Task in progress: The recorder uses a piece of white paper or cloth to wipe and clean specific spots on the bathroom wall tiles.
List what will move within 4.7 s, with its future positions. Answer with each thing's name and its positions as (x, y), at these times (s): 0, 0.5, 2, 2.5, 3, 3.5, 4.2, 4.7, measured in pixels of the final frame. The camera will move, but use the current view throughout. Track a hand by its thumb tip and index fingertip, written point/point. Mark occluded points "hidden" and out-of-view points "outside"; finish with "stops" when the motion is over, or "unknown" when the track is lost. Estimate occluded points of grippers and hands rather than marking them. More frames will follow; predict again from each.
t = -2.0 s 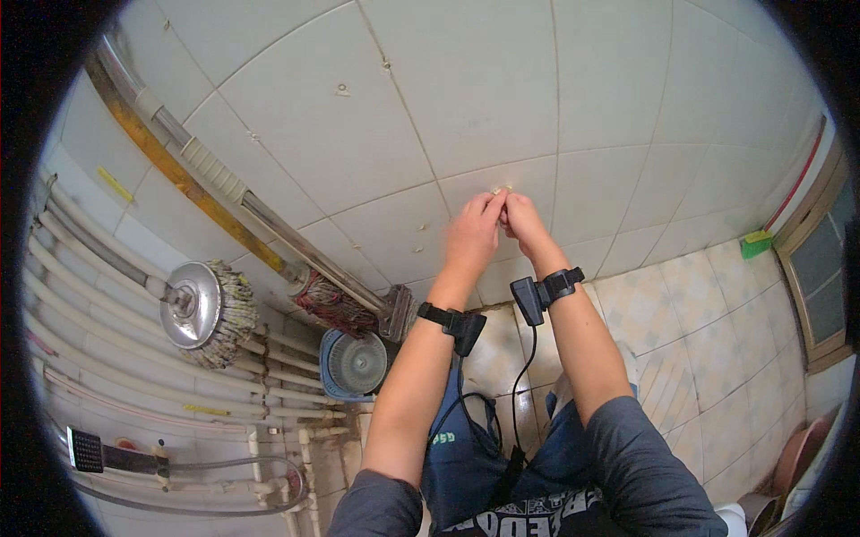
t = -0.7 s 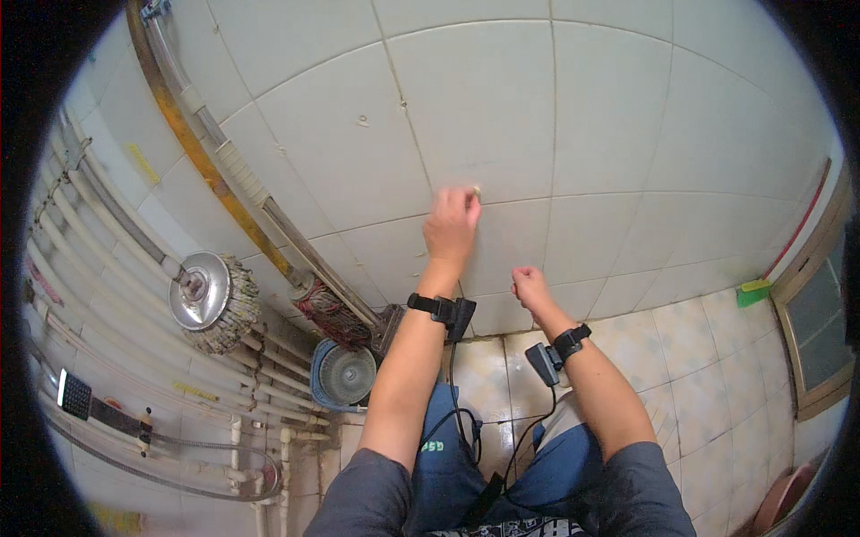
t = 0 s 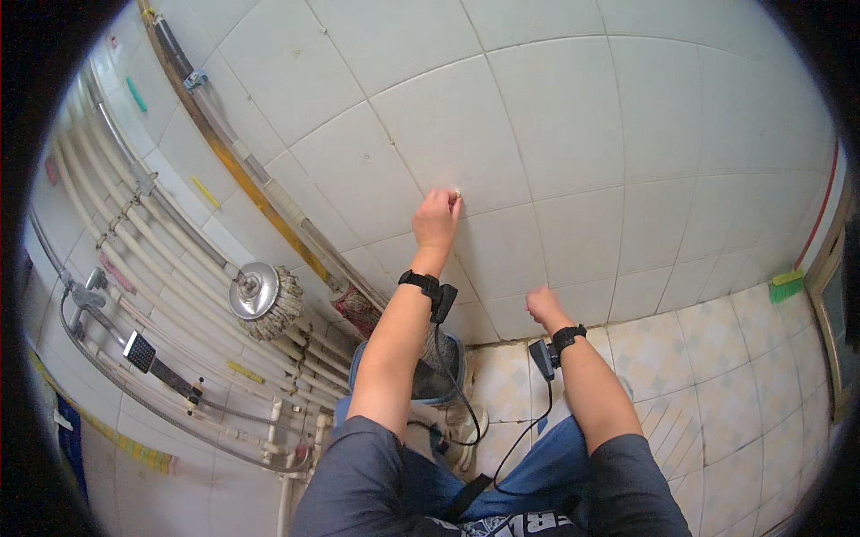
small white paper wad: (457, 193) (448, 170) (413, 151) (450, 170) (475, 186) (466, 175) (459, 174) (488, 169)
left hand: (458, 199)/(450, 198) (450, 176)/(443, 179) (418, 158)/(415, 161) (454, 180)/(449, 180) (475, 194)/(469, 194) (469, 186)/(463, 186) (457, 184)/(454, 184) (486, 177)/(483, 177)
right hand: (525, 302)/(527, 304) (547, 322)/(547, 326) (542, 321)/(544, 330) (544, 321)/(545, 326) (544, 319)/(547, 325) (547, 321)/(548, 325) (542, 320)/(545, 325) (537, 317)/(539, 329)

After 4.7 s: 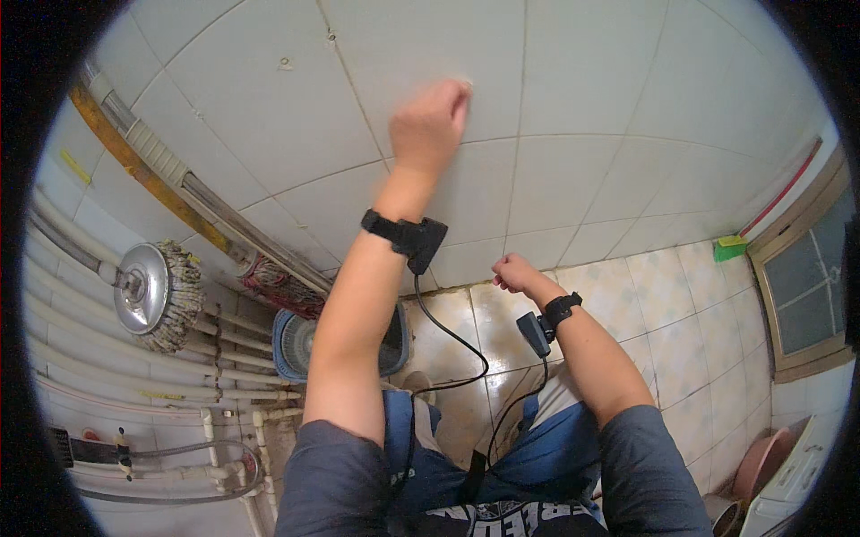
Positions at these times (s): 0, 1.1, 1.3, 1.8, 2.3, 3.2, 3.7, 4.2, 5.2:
small white paper wad: (468, 85) (408, 82) (425, 90) (408, 76) (409, 77) (412, 96) (409, 92) (412, 90) (503, 191)
left hand: (463, 94)/(459, 94) (413, 94)/(405, 93) (424, 98)/(416, 91) (402, 71)/(409, 63) (408, 86)/(400, 79) (418, 106)/(409, 105) (415, 98)/(408, 96) (420, 95)/(412, 93) (491, 192)/(488, 183)
right hand: (493, 266)/(494, 280) (500, 271)/(502, 276) (502, 269)/(503, 276) (501, 267)/(502, 274) (502, 266)/(504, 279) (501, 268)/(504, 274) (503, 265)/(504, 276) (502, 267)/(503, 278) (503, 256)/(504, 264)

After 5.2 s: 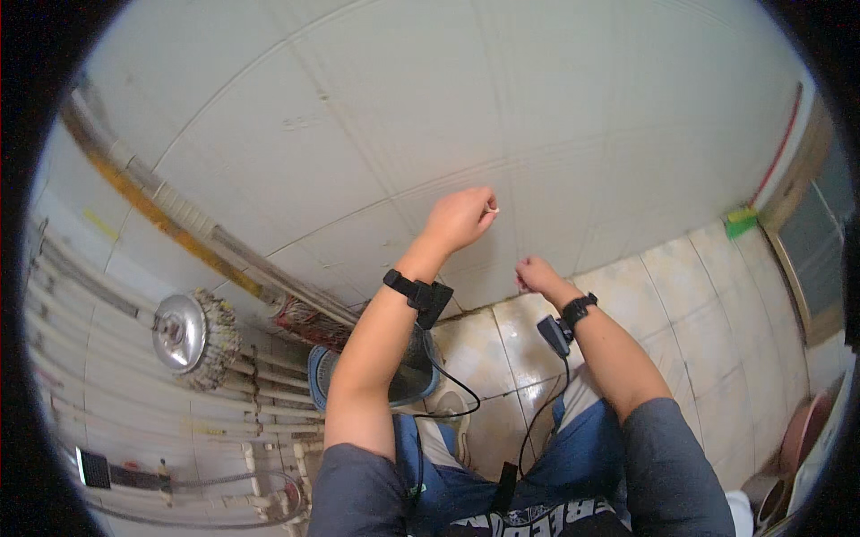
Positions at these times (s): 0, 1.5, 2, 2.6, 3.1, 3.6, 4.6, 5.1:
small white paper wad: (493, 211) (541, 262) hidden hidden hidden hidden (731, 536) (731, 536)
toilet paper roll: hidden outside outside outside outside outside outside (743, 429)
left hand: (482, 214)/(478, 206) (491, 238)/(489, 241) (537, 236)/(547, 225) (567, 258)/(573, 252) (564, 265)/(568, 259) (562, 260)/(565, 255) (557, 258)/(563, 253) (593, 275)/(591, 275)
right hand: (510, 272)/(512, 279) (490, 247)/(490, 255) (546, 255)/(546, 260) (805, 371)/(803, 383) (753, 521)/(754, 528) outside unknown

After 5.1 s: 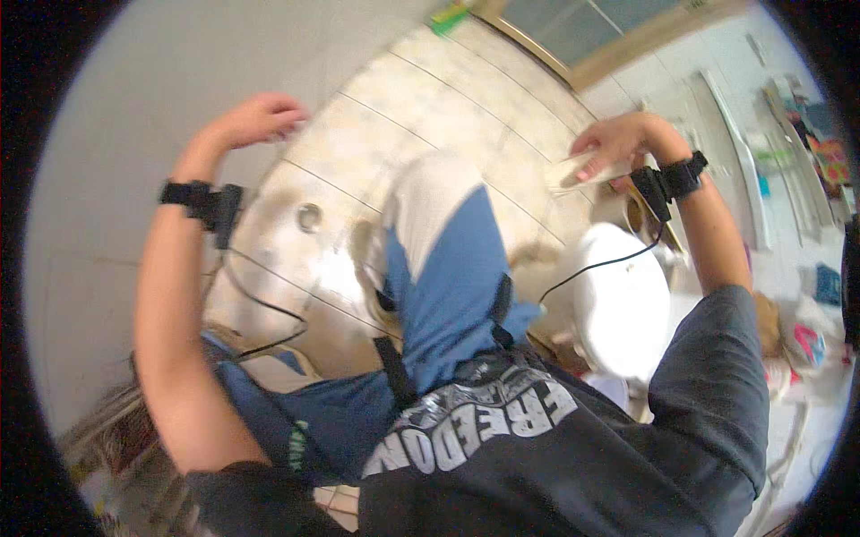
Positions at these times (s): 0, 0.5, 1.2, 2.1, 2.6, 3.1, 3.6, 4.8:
toilet paper roll: (585, 172) (262, 133) (260, 130) (287, 132) (327, 90) (711, 170) (678, 282) (633, 270)
torn sheet of toilet paper: hidden hidden hidden hidden (252, 168) (222, 139) (221, 166) (228, 142)
left hand: (301, 114)/(300, 118) (242, 101)/(266, 123) (215, 110)/(219, 114) (236, 153)/(221, 157) (260, 139)/(242, 143) (246, 105)/(230, 101) (237, 131)/(221, 131) (238, 115)/(230, 118)
right hand: (582, 175)/(585, 161) (242, 121)/(253, 147) (251, 90)/(233, 113) (261, 105)/(252, 122) (318, 70)/(332, 73) (724, 161)/(723, 161) (688, 280)/(691, 277) (600, 148)/(612, 153)

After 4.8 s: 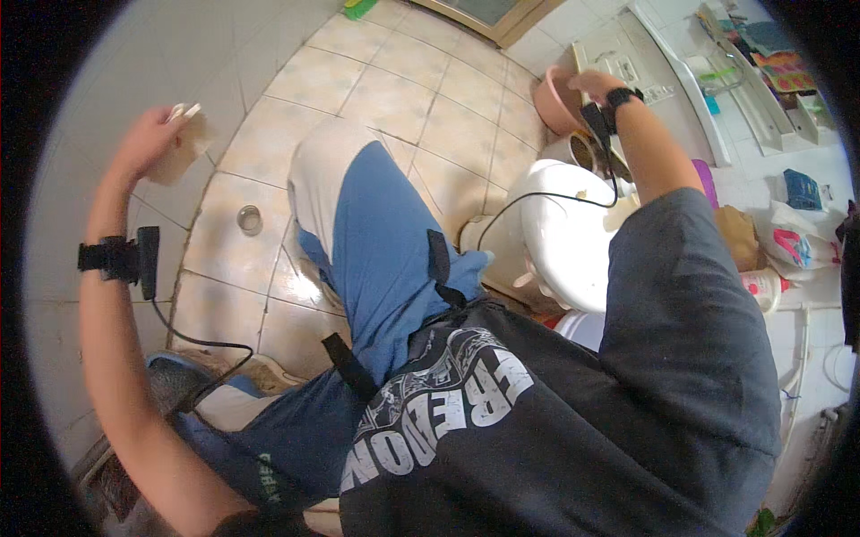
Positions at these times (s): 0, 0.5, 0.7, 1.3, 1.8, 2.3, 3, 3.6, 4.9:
torn sheet of toilet paper: (180, 145) (237, 140) (287, 138) (227, 202) (152, 214) (315, 169) (330, 200) (342, 224) hidden
left hand: (185, 119)/(179, 124) (276, 79)/(281, 59) (357, 81)/(350, 52) (280, 143)/(309, 155) (166, 124)/(163, 146) (436, 200)/(421, 192) (346, 271)/(349, 268) (424, 249)/(426, 240) (329, 232)/(326, 225)
right hand: (569, 90)/(583, 94) outside outside outside outside (330, 22)/(326, 27) (350, 16)/(349, 16) (320, 77)/(321, 79) (396, 21)/(401, 20)

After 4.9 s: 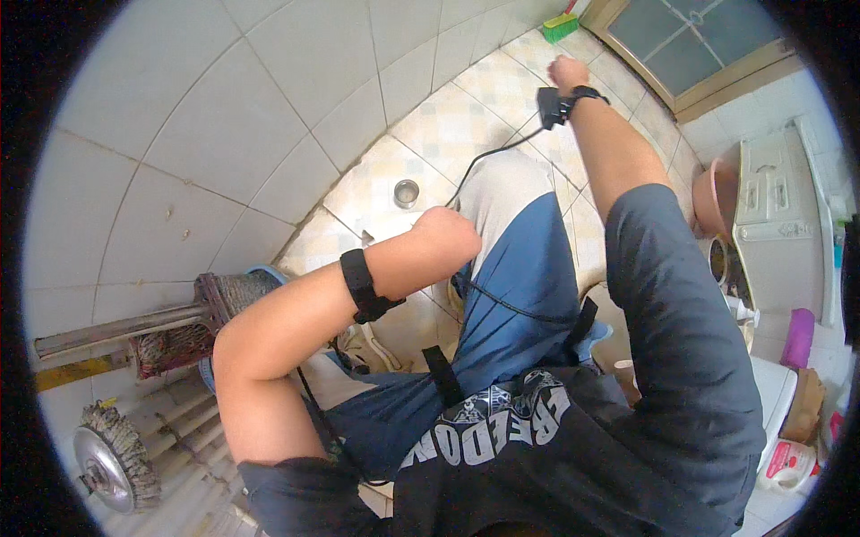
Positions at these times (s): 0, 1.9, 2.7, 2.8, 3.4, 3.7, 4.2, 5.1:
torn sheet of toilet paper: hidden (717, 289) (709, 293) (715, 276) outside outside (347, 116) (352, 162)
left hand: (460, 254)/(459, 246) (438, 91)/(436, 104) (430, 92)/(429, 104) (428, 97)/(426, 104) (419, 98)/(416, 107) (379, 107)/(380, 113) (333, 105)/(332, 95) (344, 138)/(338, 142)
right hand: (566, 69)/(570, 70) (718, 301)/(722, 303) (710, 306)/(714, 311) (716, 286)/(719, 290) outside outside (352, 111)/(348, 104) (338, 132)/(333, 139)

